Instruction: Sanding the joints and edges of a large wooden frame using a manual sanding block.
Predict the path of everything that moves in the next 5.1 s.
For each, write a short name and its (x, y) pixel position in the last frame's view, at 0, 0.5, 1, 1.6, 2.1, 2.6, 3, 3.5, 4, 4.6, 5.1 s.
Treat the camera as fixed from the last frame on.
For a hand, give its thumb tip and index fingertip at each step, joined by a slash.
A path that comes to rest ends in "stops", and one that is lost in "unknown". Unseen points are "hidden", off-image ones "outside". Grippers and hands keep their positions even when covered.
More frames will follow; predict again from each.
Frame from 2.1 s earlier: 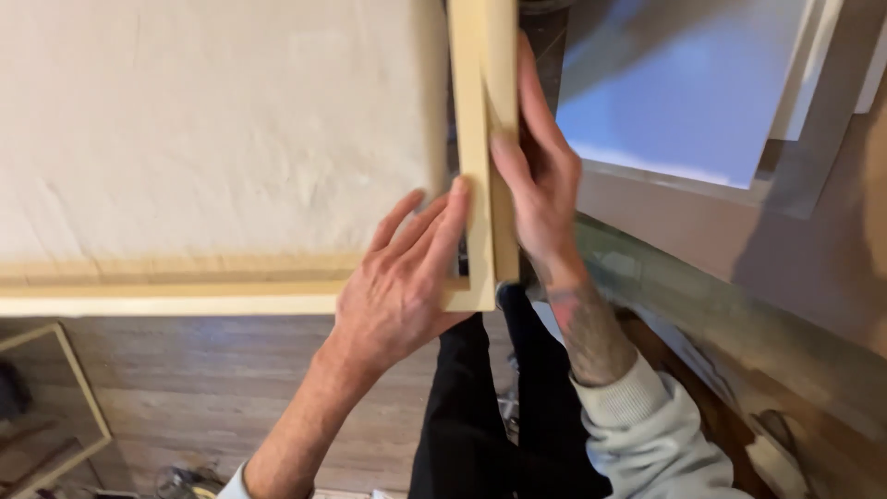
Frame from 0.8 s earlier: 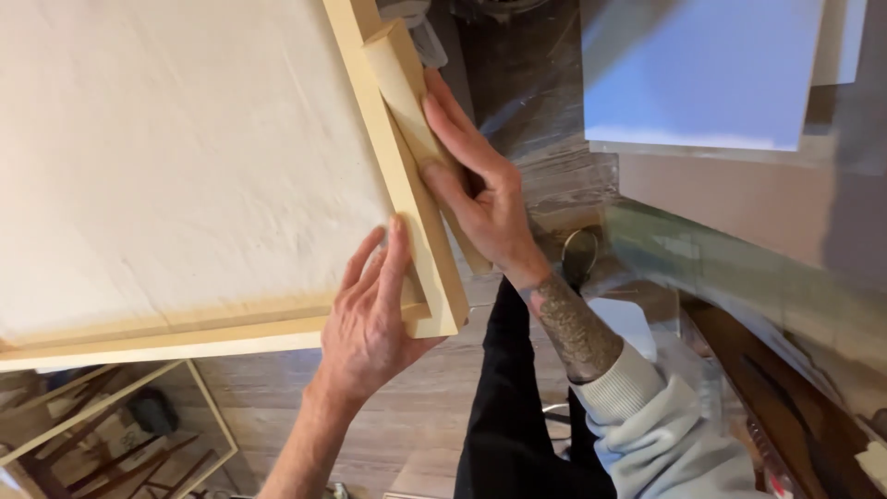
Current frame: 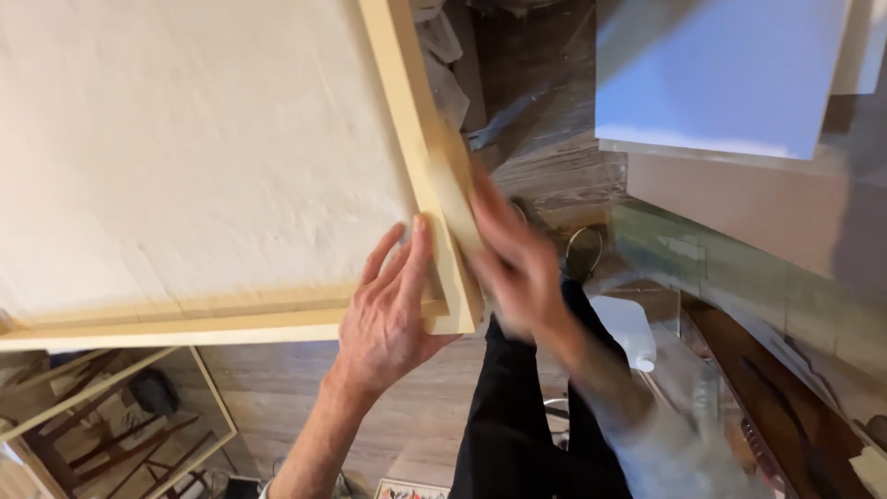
wooden sanding block: (464, 222) (445, 149) (455, 164) (514, 372) (483, 296) (591, 399) (615, 390) (464, 238) (399, 55) (434, 242) (441, 229)
left hand: (471, 329)/(418, 219) (471, 325)/(418, 219) (471, 330)/(422, 226) (471, 332)/(418, 232) (478, 332)/(416, 234) (477, 347)/(433, 237) (483, 415)/(470, 300) (322, 24)/outside outside outside outside
right hand: (468, 245)/(469, 196) (457, 198)/(461, 142) (463, 220)/(469, 172) (491, 327)/(489, 282) (482, 304)/(481, 260) (590, 417)/(596, 383) (617, 396)/(631, 355) (463, 249)/(477, 189) (398, 94)/(422, 16) (438, 239)/(441, 174) (451, 236)/(451, 179)

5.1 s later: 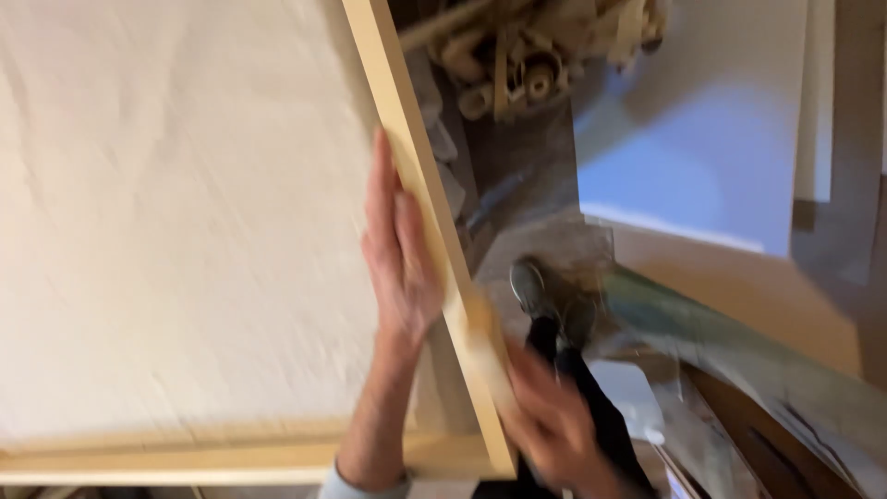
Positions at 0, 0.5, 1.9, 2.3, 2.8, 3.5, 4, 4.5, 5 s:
wooden sanding block: (499, 381) (507, 378) (469, 261) (426, 99) (403, 8) (465, 219) (490, 202) outside outside
left hand: (398, 189)/(374, 134) (398, 185)/(374, 128) (408, 173)/(385, 124) (405, 174)/(383, 121) (412, 185)/(388, 133) (410, 180)/(391, 132) (384, 119)/(364, 72) outside outside
right hand: (506, 385)/(505, 334) (501, 369)/(503, 321) (465, 232)/(460, 174) (451, 177)/(447, 109) (432, 112)/(431, 43) (471, 225)/(465, 172) (497, 226)/(500, 175) outside outside

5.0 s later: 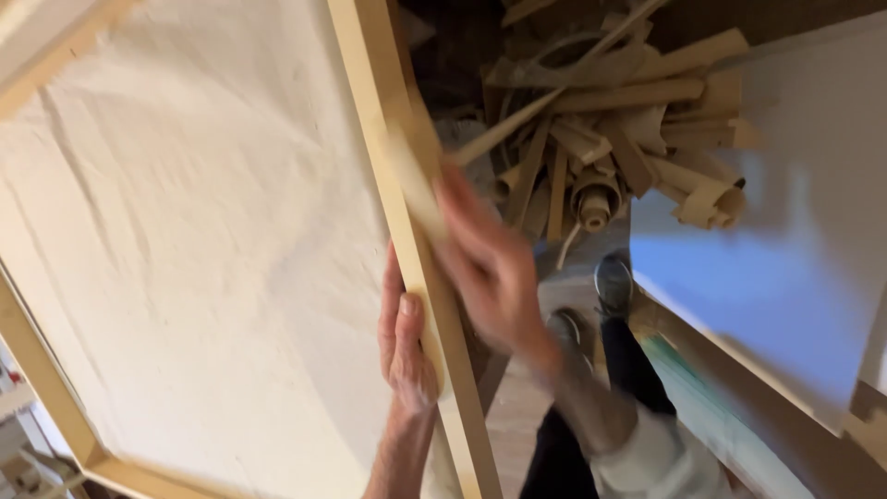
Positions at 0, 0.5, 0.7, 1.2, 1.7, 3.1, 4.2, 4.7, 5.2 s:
wooden sanding block: (430, 201) (420, 130) (486, 411) (464, 393) (440, 284) (439, 267) (420, 151) (423, 241) (456, 322)
left hand: (406, 298)/(400, 240) (412, 303)/(406, 244) (414, 303)/(406, 245) (403, 317)/(401, 252) (407, 308)/(405, 249) (404, 316)/(403, 255) (412, 318)/(408, 256) (370, 301)/(365, 220) (333, 49)/outside
right hand: (444, 259)/(446, 215) (433, 182)/(432, 134) (484, 393)/(480, 337) (459, 380)/(468, 310) (442, 304)/(445, 241) (440, 289)/(440, 227) (438, 225)/(433, 169) (434, 272)/(436, 210) (461, 359)/(462, 299)

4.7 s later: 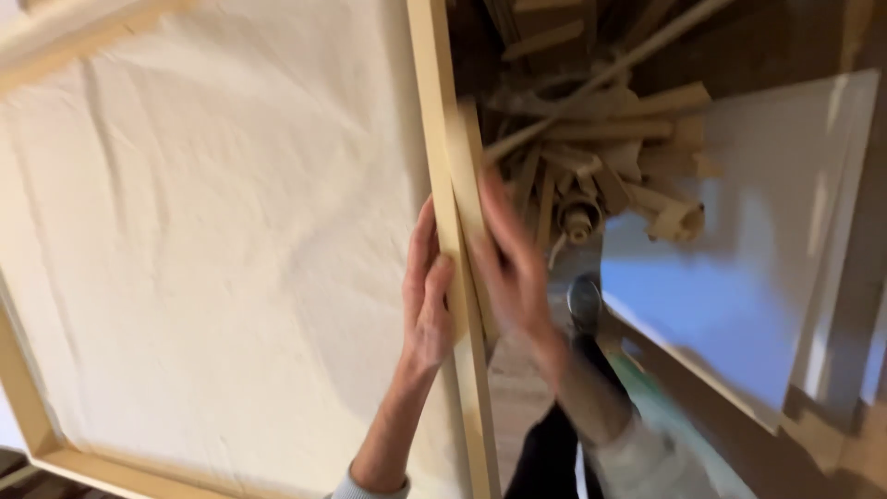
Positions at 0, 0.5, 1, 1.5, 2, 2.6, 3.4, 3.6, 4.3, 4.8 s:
wooden sanding block: (474, 219) (492, 290) (459, 10) outside outside (464, 47) (469, 61) outside (483, 68) (476, 103)
left hand: (439, 257)/(429, 200) (417, 68)/outside (414, 63)/outside (427, 74)/outside (421, 58)/outside (420, 49)/outside (422, 54)/outside (419, 52)/outside (420, 48)/outside (417, 51)/outside
right hand: (480, 245)/(488, 195) (493, 321)/(499, 270) (460, 64)/outside (457, 20)/outside outside (452, 30)/outside (458, 35)/outside outside (471, 53)/outside (466, 88)/(472, 25)

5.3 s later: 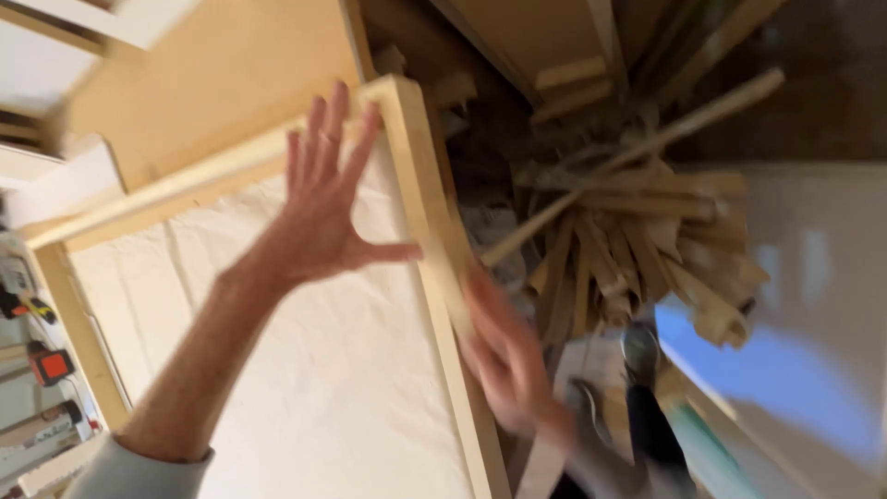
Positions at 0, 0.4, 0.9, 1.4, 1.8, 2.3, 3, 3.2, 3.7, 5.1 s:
wooden sanding block: (457, 305) (474, 345) (448, 269) (465, 326) (495, 397) (492, 423) (441, 201) (496, 458) (499, 466) (498, 126)
right hand: (455, 299)/(452, 248) (467, 339)/(468, 296) (459, 297)/(454, 249) (473, 338)/(473, 300) (486, 402)/(492, 379) (481, 410)/(490, 384) (442, 244)/(438, 196) (482, 440)/(488, 414) (493, 459)/(495, 432) (493, 92)/(500, 42)

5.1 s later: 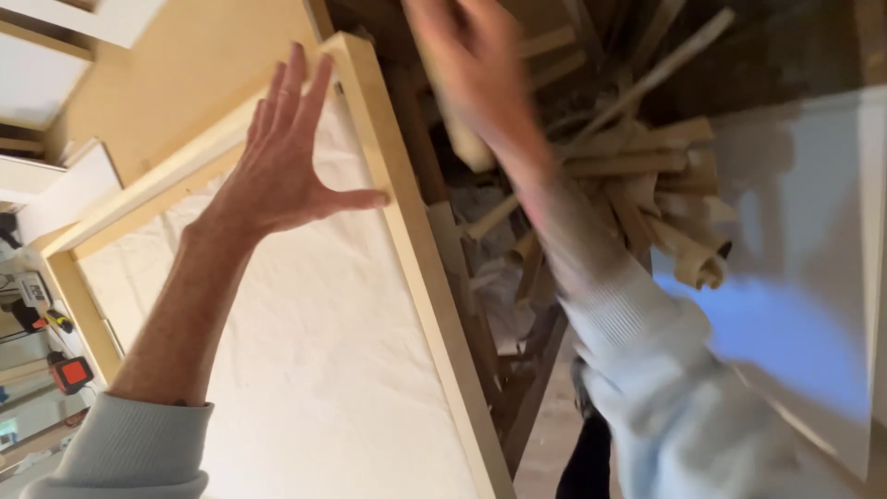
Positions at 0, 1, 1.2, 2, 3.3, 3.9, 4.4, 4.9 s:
wooden sanding block: (446, 76) (688, 448) (691, 470) outside outside outside outside outside
left hand: (384, 210)/(323, 60) (437, 298)/(438, 196) (473, 441)/(478, 326) outside outside outside outside outside
right hand: (436, 44)/outside (693, 450)/(697, 401) (694, 468)/(699, 419) outside outside outside outside outside

